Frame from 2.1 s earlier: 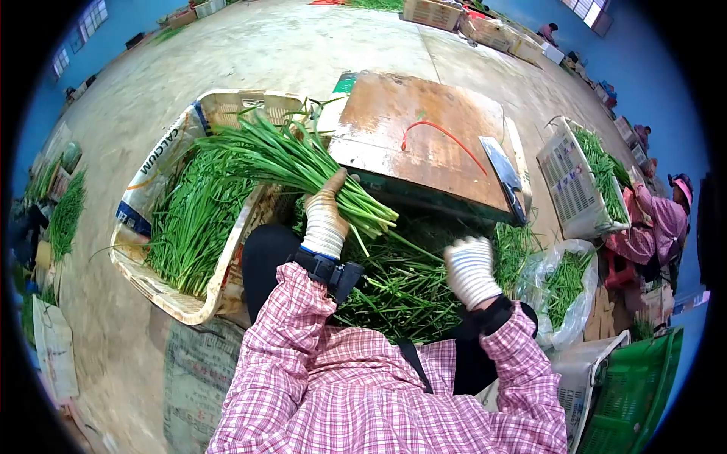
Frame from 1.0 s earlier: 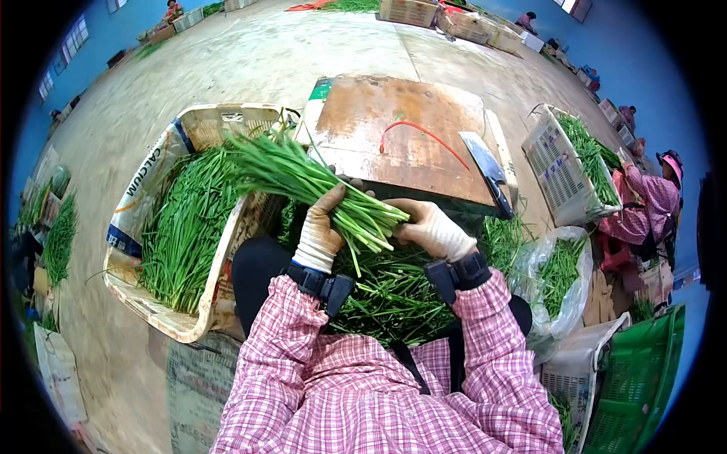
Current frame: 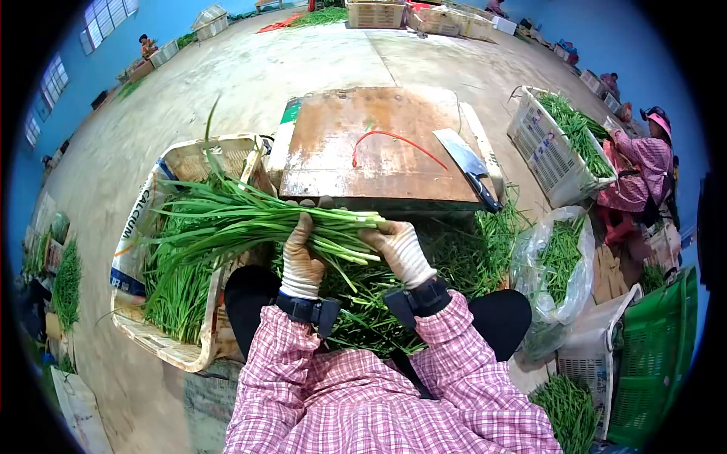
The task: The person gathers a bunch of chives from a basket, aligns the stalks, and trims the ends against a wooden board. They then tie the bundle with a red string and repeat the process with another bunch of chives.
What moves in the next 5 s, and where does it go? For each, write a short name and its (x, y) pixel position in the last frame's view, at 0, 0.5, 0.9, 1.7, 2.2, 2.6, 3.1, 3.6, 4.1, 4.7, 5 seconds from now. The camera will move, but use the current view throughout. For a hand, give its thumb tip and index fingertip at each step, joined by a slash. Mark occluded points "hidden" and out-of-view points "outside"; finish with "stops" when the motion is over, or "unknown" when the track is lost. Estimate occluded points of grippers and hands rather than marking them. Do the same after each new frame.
bunch of green chives: (273, 222) (272, 221) (273, 222) (275, 220) (298, 168) (327, 193) (319, 189) (335, 186) (333, 188) (338, 191) (339, 188)
left hand: (305, 219)/(301, 203) (306, 213)/(312, 205) (306, 212)/(317, 205) (306, 207)/(312, 201) (333, 186)/(334, 185) (328, 225)/(331, 214) (341, 213)/(363, 201) (359, 224)/(371, 216) (357, 226)/(372, 222) (365, 230)/(373, 226) (340, 226)/(369, 223)
right hand: (361, 234)/(358, 228) (414, 214)/(403, 215) (394, 218)/(394, 212) (372, 246)/(374, 252) (346, 249)/(340, 234) (352, 244)/(345, 241) (359, 256)/(354, 256) (354, 256)/(354, 264) (366, 249)/(380, 242) (362, 256)/(386, 238) (381, 245)/(384, 242)

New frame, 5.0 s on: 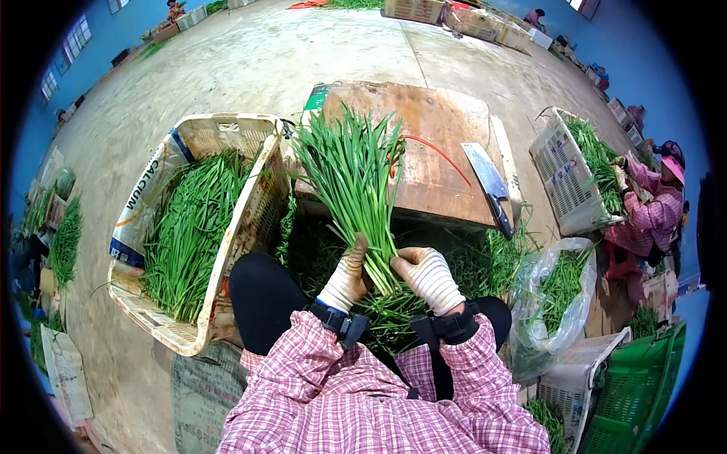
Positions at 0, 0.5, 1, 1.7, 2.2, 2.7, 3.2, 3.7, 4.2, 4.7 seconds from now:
left hand: (356, 237)/(385, 235) (376, 259)/(377, 234) (378, 267)/(370, 242) (376, 252)/(366, 238) (368, 253)/(366, 246) (365, 249)/(366, 241) (358, 257)/(371, 247) (376, 255)/(380, 249) (364, 254)/(380, 247) (366, 253)/(381, 245)
right hand: (394, 261)/(397, 256) (441, 255)/(438, 255) (380, 196)/(386, 188) (379, 280)/(374, 273) (384, 153)/(376, 158) (395, 299)/(391, 285) (376, 238)/(379, 232) (362, 307)/(363, 301) (396, 262)/(394, 247) (392, 249)/(393, 238)

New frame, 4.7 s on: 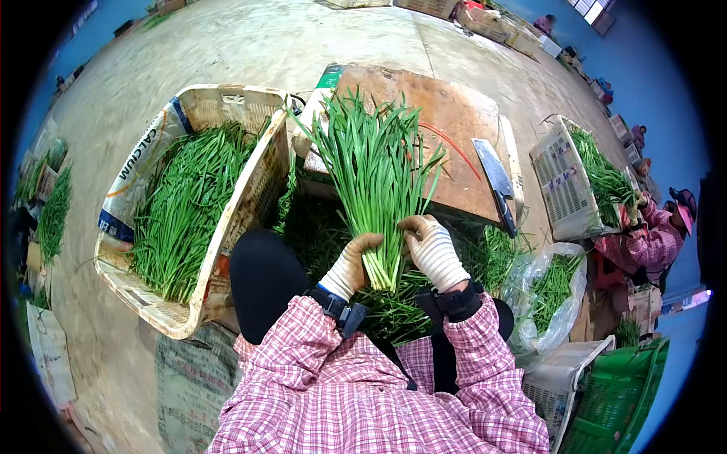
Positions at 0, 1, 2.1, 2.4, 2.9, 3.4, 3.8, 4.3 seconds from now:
bunch of green chives: (376, 190) (373, 189) (379, 190) (376, 189) (385, 195) (390, 194) (385, 187) (377, 172)
left hand: (376, 239)/(390, 231) (373, 241)/(390, 233) (372, 239)/(383, 238) (381, 242)/(388, 241) (396, 247)/(404, 235) (405, 237)/(410, 221) (408, 243)/(400, 227) (407, 238)/(388, 214)
right hand: (403, 236)/(404, 226) (403, 229)/(398, 221) (395, 245)/(397, 244) (397, 220)/(397, 221) (406, 280)/(407, 256) (439, 267)/(418, 259) (417, 243)/(421, 224) (371, 210)/(380, 194)

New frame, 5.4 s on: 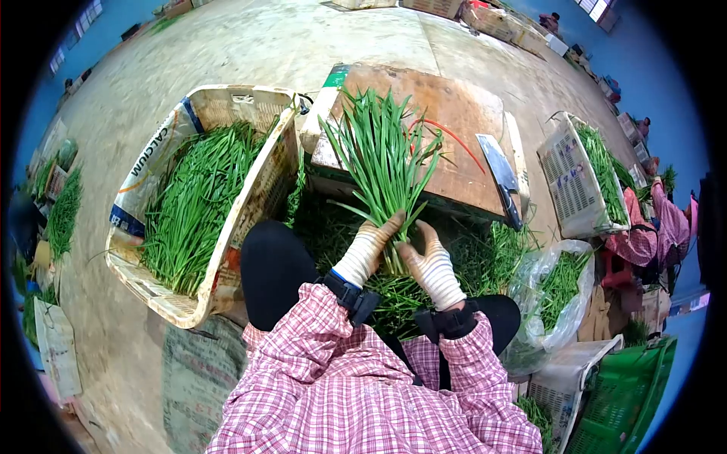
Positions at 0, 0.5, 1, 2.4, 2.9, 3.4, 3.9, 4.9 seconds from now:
bunch of green chives: (385, 182) (392, 180) (415, 171) (393, 169) (344, 171) (357, 163) (357, 168) (344, 177)
left hand: (398, 212)/(402, 214) (397, 210)/(406, 214) (438, 219)/(441, 207) (425, 205)/(422, 192) (371, 174)/(372, 173) (392, 176)/(388, 171) (392, 182)/(388, 178) (359, 159)/(356, 159)
right hand: (397, 247)/(417, 223) (390, 259)/(412, 226) (420, 256)/(419, 242) (464, 224)/(461, 225) (466, 244)/(469, 231) (433, 227)/(438, 222) (430, 229)/(433, 226) (413, 232)/(408, 229)

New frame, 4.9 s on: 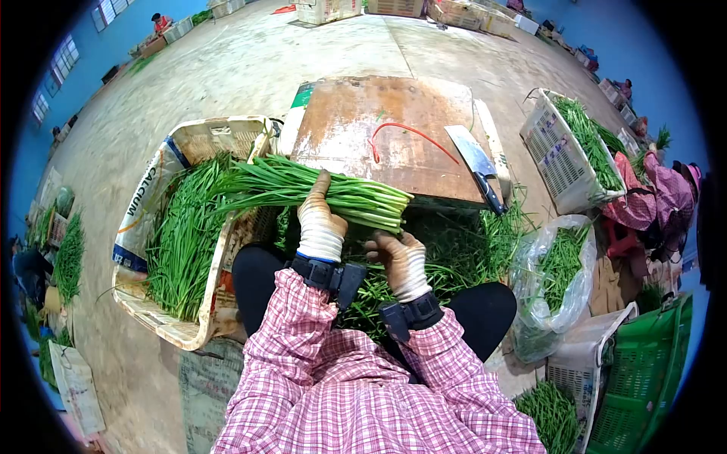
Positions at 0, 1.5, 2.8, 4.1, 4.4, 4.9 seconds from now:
bunch of green chives: (312, 191) (304, 191) (338, 148) (381, 118) (375, 121) (385, 125)
red string: (407, 127) (407, 127) (407, 127) (361, 142) (351, 140) (406, 152)
left hand: (323, 172)/(322, 172) (319, 170)/(315, 174) (391, 189)/(385, 175) (342, 144)/(347, 142) (331, 143)/(343, 137) (358, 122)/(373, 115)
right hand: (381, 232)/(378, 230) (409, 230)/(406, 236) (373, 247)/(383, 197) (374, 143)/(372, 147) (390, 140)/(396, 162) (395, 185)/(394, 187)

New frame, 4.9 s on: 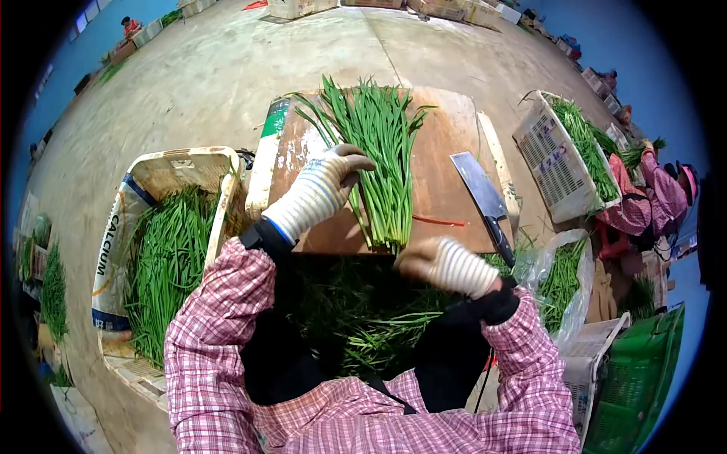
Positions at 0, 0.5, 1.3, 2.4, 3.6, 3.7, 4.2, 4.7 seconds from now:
bunch of green chives: (382, 166) (382, 166) (380, 159) (369, 157) (370, 156) (369, 156) (376, 156) (388, 163)
red string: (418, 218) (379, 207) (319, 198) stops
left hand: (353, 175)/(373, 166) (315, 194)/(318, 187) (397, 222)/(407, 190) (399, 222)/(401, 196) (397, 221)/(403, 194) (396, 222)/(402, 195) (397, 222)/(407, 190) (374, 197)/(378, 175)
right hand: (405, 266)/(402, 263) (443, 224)/(445, 219) (421, 178)/(418, 175) (380, 148)/(379, 143) (381, 126)/(386, 121) (381, 125)/(383, 123) (436, 93)/(437, 92) (462, 228)/(446, 226)

